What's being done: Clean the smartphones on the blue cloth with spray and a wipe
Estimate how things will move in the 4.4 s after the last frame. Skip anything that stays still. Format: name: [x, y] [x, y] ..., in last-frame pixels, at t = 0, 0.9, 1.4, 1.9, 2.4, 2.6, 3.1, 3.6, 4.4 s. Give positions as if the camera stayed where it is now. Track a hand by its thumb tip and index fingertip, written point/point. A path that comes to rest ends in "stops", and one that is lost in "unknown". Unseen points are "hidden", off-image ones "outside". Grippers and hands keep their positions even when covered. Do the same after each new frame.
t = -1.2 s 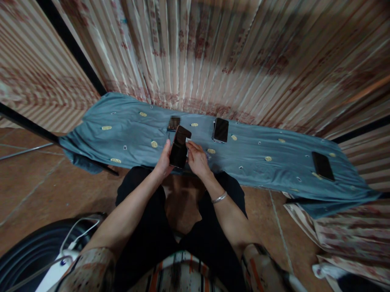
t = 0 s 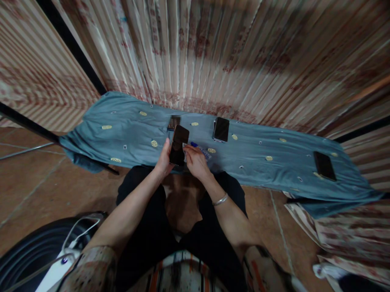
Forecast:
small white wipe: [185, 148] [184, 148] [183, 150] [183, 151] [180, 156] [179, 156] [175, 156] [173, 155] [182, 142]
left hand: [169, 138]/[185, 138] [170, 140]/[185, 137] [164, 136]/[181, 138] [163, 134]/[180, 141] [157, 134]/[177, 137] [158, 134]/[178, 137] [161, 137]/[181, 136] [167, 138]/[182, 135] [174, 143]/[187, 140]
right hand: [186, 154]/[179, 150] [185, 153]/[176, 147] [184, 155]/[177, 150] [186, 158]/[177, 151] [183, 162]/[174, 154] [181, 161]/[175, 155] [176, 160]/[170, 156] [173, 158]/[166, 152] [182, 151]/[174, 143]

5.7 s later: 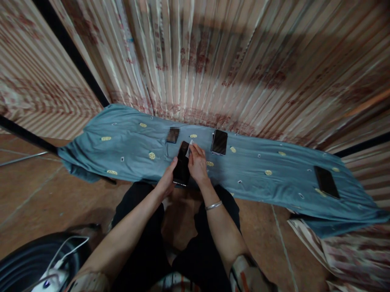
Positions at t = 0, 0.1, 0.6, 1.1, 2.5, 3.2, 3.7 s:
black foldable flip phone: [182, 164] [181, 165] [176, 164] [170, 161] [163, 158] stops
small white wipe: [190, 148] [189, 149] [182, 154] [179, 154] [171, 163] [172, 167] [169, 167]
left hand: [178, 157]/[186, 156] [176, 157]/[184, 155] [168, 155]/[180, 155] [161, 156]/[174, 154] [151, 153]/[166, 151] stops
right hand: [191, 154]/[187, 145] [191, 153]/[187, 145] [183, 160]/[177, 152] [179, 160]/[174, 153] [173, 169]/[166, 162] [173, 172]/[166, 166] [170, 174]/[163, 169]

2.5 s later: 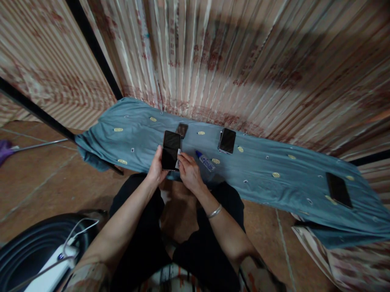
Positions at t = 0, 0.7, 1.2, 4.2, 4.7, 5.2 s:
small white wipe: [179, 157] [179, 161] [176, 160] [185, 144] [189, 143] [191, 146]
right hand: [180, 162]/[174, 155] [180, 165]/[174, 159] [177, 167]/[170, 162] [182, 156]/[177, 147] [190, 151]/[184, 139] [194, 149]/[191, 137]

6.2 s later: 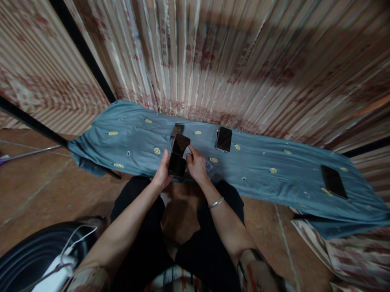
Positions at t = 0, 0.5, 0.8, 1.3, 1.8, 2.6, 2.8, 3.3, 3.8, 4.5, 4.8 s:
black foldable flip phone: [179, 155] [177, 153] [176, 154] [172, 152] [169, 150] [168, 150] [168, 150] [169, 150] [177, 156] [181, 155] [180, 160]
small white wipe: [187, 152] [183, 155] [183, 157] [180, 160] [177, 163] [177, 165] [176, 166] [173, 165] [180, 159] [175, 165] [181, 159]
left hand: [167, 149]/[184, 152] [165, 148]/[182, 150] [164, 148]/[181, 150] [160, 145]/[176, 147] [157, 145]/[172, 146] [153, 143]/[174, 144] [155, 145]/[174, 146] [156, 145]/[175, 146] [166, 149]/[181, 153] [170, 151]/[183, 155] [172, 153]/[185, 153]
right hand: [189, 154]/[186, 145] [185, 156]/[182, 148] [185, 157]/[181, 149] [183, 160]/[177, 153] [179, 164]/[174, 157] [177, 168]/[173, 161] [175, 168]/[172, 162] [172, 169]/[169, 162] [181, 160]/[176, 154] [177, 165]/[171, 157] [183, 162]/[177, 153]

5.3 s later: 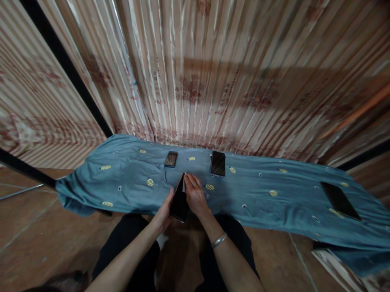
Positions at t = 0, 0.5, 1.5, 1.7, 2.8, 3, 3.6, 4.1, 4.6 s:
black foldable flip phone: [180, 200] [181, 193] [181, 194] [182, 197] [182, 191] [182, 190] [183, 190] [184, 190] [179, 194]
small white wipe: [185, 181] [185, 182] [190, 180] [188, 180] [194, 179] [196, 182] [198, 184] [200, 185] [196, 192]
left hand: [176, 188]/[187, 189] [176, 184]/[185, 185] [177, 185]/[187, 187] [178, 186]/[187, 188] [172, 185]/[187, 185] [172, 185]/[186, 183] [174, 187]/[186, 186] [174, 188]/[186, 187] [168, 185]/[181, 184]
right hand: [189, 186]/[183, 175] [190, 187]/[183, 176] [194, 183]/[188, 173] [192, 183]/[185, 174] [196, 179]/[192, 171] [196, 177]/[193, 172] [196, 174]/[197, 172] [198, 176]/[199, 173] [195, 186]/[196, 182]

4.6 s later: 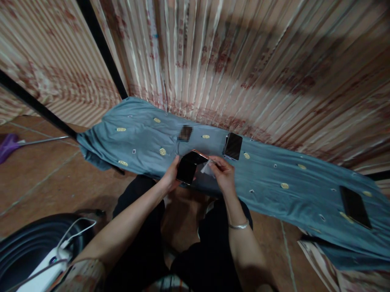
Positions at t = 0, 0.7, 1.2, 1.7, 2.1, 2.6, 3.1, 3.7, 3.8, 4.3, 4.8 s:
small white wipe: [207, 168] [193, 175] [196, 167] [192, 165] [188, 165] [187, 166] [186, 167] [189, 165] [189, 164] [191, 161] [184, 169]
left hand: [179, 156]/[192, 158] [168, 150]/[189, 153] [176, 153]/[194, 156] [179, 154]/[197, 157] [182, 152]/[196, 157] [182, 152]/[196, 160] [184, 152]/[196, 158] [187, 154]/[197, 158] [186, 155]/[197, 158] [190, 155]/[196, 156] [180, 151]/[197, 152]
right hand: [208, 162]/[208, 158] [194, 174]/[188, 170] [199, 168]/[195, 162] [193, 171]/[190, 159] [192, 172]/[185, 159] [191, 173]/[183, 161] [192, 173]/[184, 162] [194, 172]/[187, 161] [193, 173]/[186, 162] [194, 169]/[187, 159] [186, 174]/[180, 163]

